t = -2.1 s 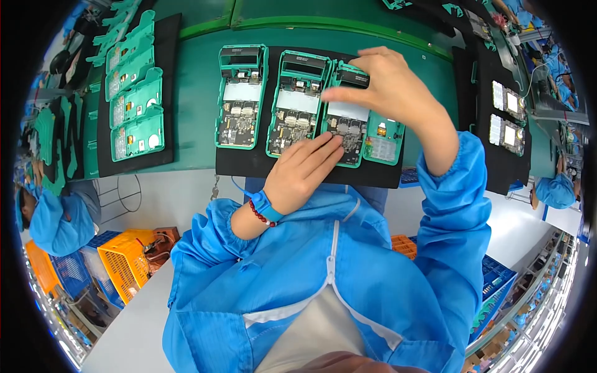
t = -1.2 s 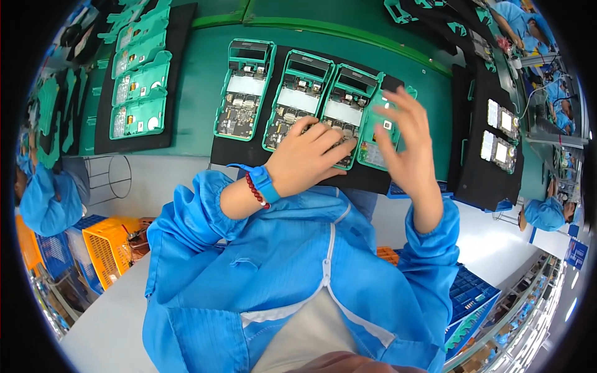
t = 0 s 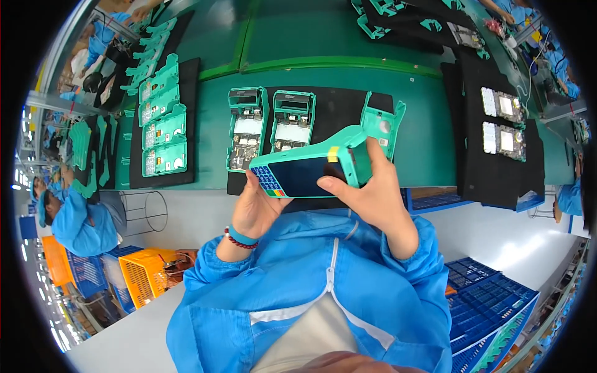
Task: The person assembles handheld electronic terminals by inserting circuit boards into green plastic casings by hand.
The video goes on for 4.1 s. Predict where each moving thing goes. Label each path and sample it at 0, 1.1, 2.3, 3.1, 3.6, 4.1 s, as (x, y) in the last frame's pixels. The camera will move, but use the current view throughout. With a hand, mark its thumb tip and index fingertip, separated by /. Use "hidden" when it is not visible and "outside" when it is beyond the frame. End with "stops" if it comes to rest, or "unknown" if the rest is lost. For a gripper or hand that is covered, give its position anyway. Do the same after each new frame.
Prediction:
green terminal with circuit board: (308, 170) (321, 132) (330, 131) stops
circuit board with green bracket: (505, 141) (505, 141) (323, 184) (330, 194) (326, 215) (336, 205)
left hand: (245, 169)/(278, 153) (317, 184)/(327, 164) (330, 188)/(338, 159) (343, 218)/(334, 169) (331, 214)/(335, 194) (338, 207)/(335, 194)
right hand: (319, 184)/(349, 141) (482, 177)/(484, 166) (366, 178)/(380, 143) (366, 208)/(367, 198) (371, 223)/(373, 220) (347, 207)/(361, 182)

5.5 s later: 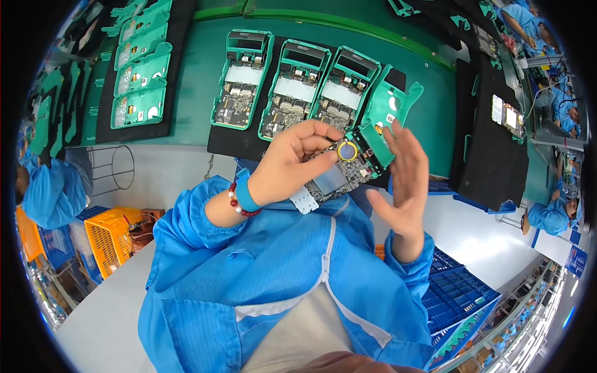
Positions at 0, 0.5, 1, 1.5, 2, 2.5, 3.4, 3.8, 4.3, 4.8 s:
green terminal with circuit board: (243, 79) (243, 79) (243, 79) (243, 79) (243, 79) (243, 79) (243, 79) (243, 79) (218, 118) (223, 63)
green terminal with circuit board: (294, 91) (294, 91) (294, 91) (294, 91) (294, 91) (294, 91) (294, 91) (294, 91) (270, 115) (260, 36)
green terminal with circuit board: (343, 96) (343, 96) (343, 96) (343, 96) (343, 96) (343, 96) (343, 96) (343, 96) (314, 103) (283, 8)
green terminal casing: (389, 110) (389, 110) (377, 127) (388, 133) (382, 133) (346, 139) (390, 130) (387, 116) (373, 105) outside
circuit board with green bracket: (336, 173) (399, 192) (392, 137) (381, 135) (377, 133) (382, 132) (390, 129) (387, 116) (373, 105) outside
black foam tray: (308, 107) (308, 107) (308, 107) (308, 107) (308, 107) (308, 107) (308, 107) (315, 109) (284, 123) (275, 47)
left hand: (335, 159)/(341, 136) (376, 171)/(388, 160) (345, 172)/(354, 168) (342, 173)/(366, 160) (357, 180)/(382, 162) (279, 113)/(305, 108) (342, 178)/(357, 154) (243, 103)/(215, 77) (219, 139)/(214, 105) (239, 77)/(228, 65)
right hand: (367, 193)/(402, 130) (402, 216)/(434, 166) (407, 132)/(430, 114) (391, 105)/(416, 90) (406, 94)/(403, 81) (371, 158)/(401, 119) (393, 142)/(404, 121) (384, 143)/(408, 123) (399, 131)/(406, 98) (397, 52)/(383, 44)

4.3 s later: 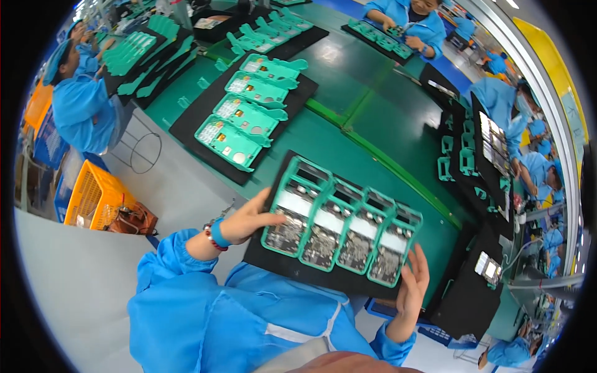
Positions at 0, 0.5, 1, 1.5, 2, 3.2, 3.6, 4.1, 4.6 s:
green terminal with circuit board: (295, 205) (318, 167) (367, 172) (373, 124) stops
green terminal with circuit board: (330, 224) (350, 161) (379, 153) (381, 106) stops
green terminal with circuit board: (364, 231) (374, 148) (387, 132) (387, 90) stops
green terminal casing: (395, 244) (398, 147) (396, 117) (392, 78) stops
circuit board with green bracket: (395, 244) (398, 147) (396, 117) (392, 78) stops
black foam tray: (334, 233) (352, 173) (374, 154) (377, 111) stops
black foam tray: (244, 117) (244, 117) (244, 117) (244, 117) (244, 117) (320, 214) (363, 235) (354, 237) (357, 238)
green terminal casing: (271, 70) (271, 70) (271, 70) (271, 70) (271, 70) (293, 158) (341, 212) (341, 203) (344, 206)
green terminal casing: (258, 90) (258, 90) (258, 90) (258, 90) (258, 90) (320, 188) (369, 225) (362, 223) (367, 226)
green terminal casing: (246, 115) (246, 115) (246, 115) (246, 115) (246, 115) (343, 217) (392, 240) (381, 240) (389, 241)
green terminal casing: (229, 143) (229, 143) (229, 143) (229, 143) (229, 143) (368, 243) (415, 250) (406, 255) (409, 257)
left hand: (284, 219)/(286, 188) (320, 183)/(313, 166) (370, 202)/(375, 201) (366, 214)/(374, 200) (213, 165)/(211, 161) (253, 168)/(282, 166) (308, 220)/(319, 201) (330, 248)/(346, 226) (331, 251)/(347, 237)
right hand: (405, 267)/(417, 245) (426, 211)/(420, 201) (415, 206)/(409, 196) (400, 203)/(396, 197) (398, 204)/(395, 201) (383, 252)/(393, 232) (412, 262)/(425, 253) (380, 280)/(394, 270) (485, 271)/(481, 272)

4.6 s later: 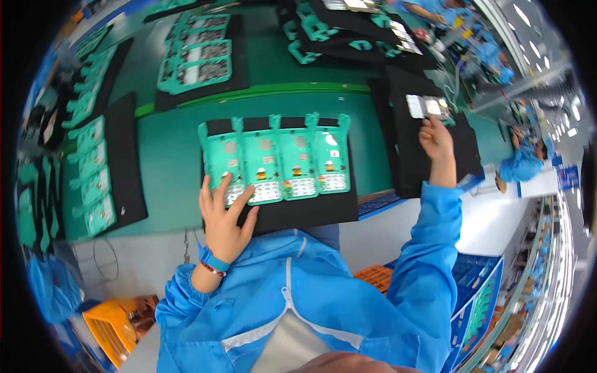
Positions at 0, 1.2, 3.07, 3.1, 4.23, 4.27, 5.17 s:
green terminal casing: (222, 163) (222, 163) (222, 163) (222, 163) (230, 188) stops
circuit board with green bracket: (428, 107) (245, 220) (262, 222) (262, 220) (215, 189) (214, 190) (220, 188)
left hand: (246, 211)/(245, 190) (264, 243)/(244, 196) (264, 234)/(261, 219) (261, 231)/(257, 217) (229, 237)/(227, 231) (229, 238)/(227, 232) (248, 233)/(242, 210)
right hand: (425, 106)/(422, 110) (289, 219)/(282, 211) (269, 227)/(277, 212) (268, 230)/(275, 207) (225, 173)/(217, 146) (223, 176)/(216, 149) (207, 158)/(217, 135)

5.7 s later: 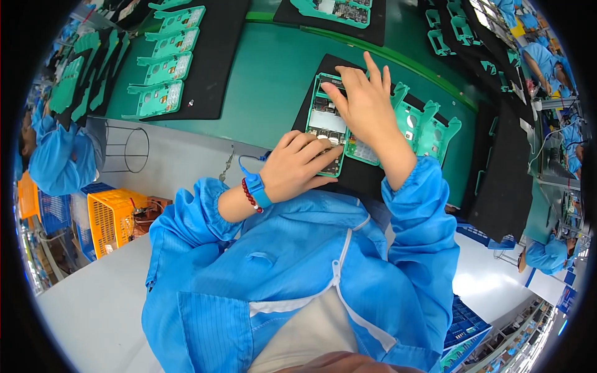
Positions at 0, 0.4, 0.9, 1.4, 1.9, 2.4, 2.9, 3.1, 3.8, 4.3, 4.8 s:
green terminal casing: (326, 124) (327, 125) (327, 122) (312, 139) (310, 153) (327, 156) (324, 161) (328, 154) (328, 122) stops
black foam tray: (506, 175) (506, 175) (506, 175) (506, 175) (506, 175) (506, 175) (506, 175) (506, 175) (534, 192) (537, 226) (523, 211)
left hand: (330, 182)/(340, 152) (325, 180)/(336, 161) (314, 178)/(329, 152) (244, 136)/(279, 122) (244, 150)/(270, 143) (255, 151)/(288, 140) (252, 153)/(277, 144) (247, 151)/(275, 140) (296, 169)/(312, 153) (298, 169)/(313, 151) (302, 173)/(313, 154)
right hand: (325, 89)/(343, 71) (341, 110)/(341, 88) (343, 161)/(342, 151) (323, 160)/(345, 113) (313, 170)/(346, 132) (348, 147)/(362, 132) (324, 167)/(367, 133) (329, 163)/(364, 131) (512, 247)/(522, 243) (534, 265)/(531, 259) (511, 220)/(512, 222)

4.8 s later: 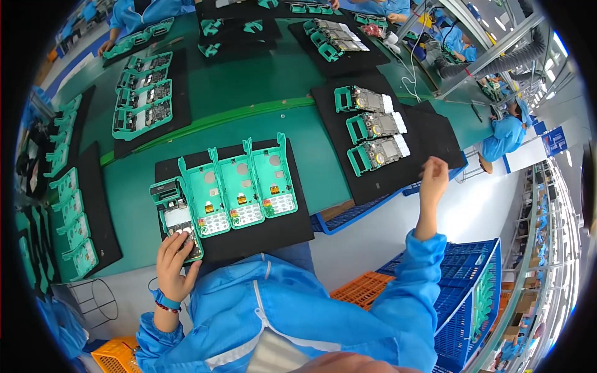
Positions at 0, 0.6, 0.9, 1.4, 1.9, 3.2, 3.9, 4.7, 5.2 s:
circuit board with green bracket: (379, 154) (349, 171) (251, 235) (234, 240) (234, 244) (240, 246) (250, 247) (243, 248) (250, 244)
left hand: (196, 262)/(191, 244) (242, 259)/(264, 246) (223, 219)/(253, 210) (239, 262)/(223, 221) (239, 267)/(225, 226) (243, 267)/(233, 228) (248, 274)/(220, 228) (236, 260)/(230, 247) (235, 266)/(230, 252)
right hand: (427, 159)/(431, 159) (349, 191)/(348, 194) (271, 246)/(257, 241) (242, 239)/(242, 221) (247, 246)/(240, 231) (255, 242)/(249, 235) (272, 258)/(268, 230) (236, 252)/(242, 224) (235, 257)/(240, 238)

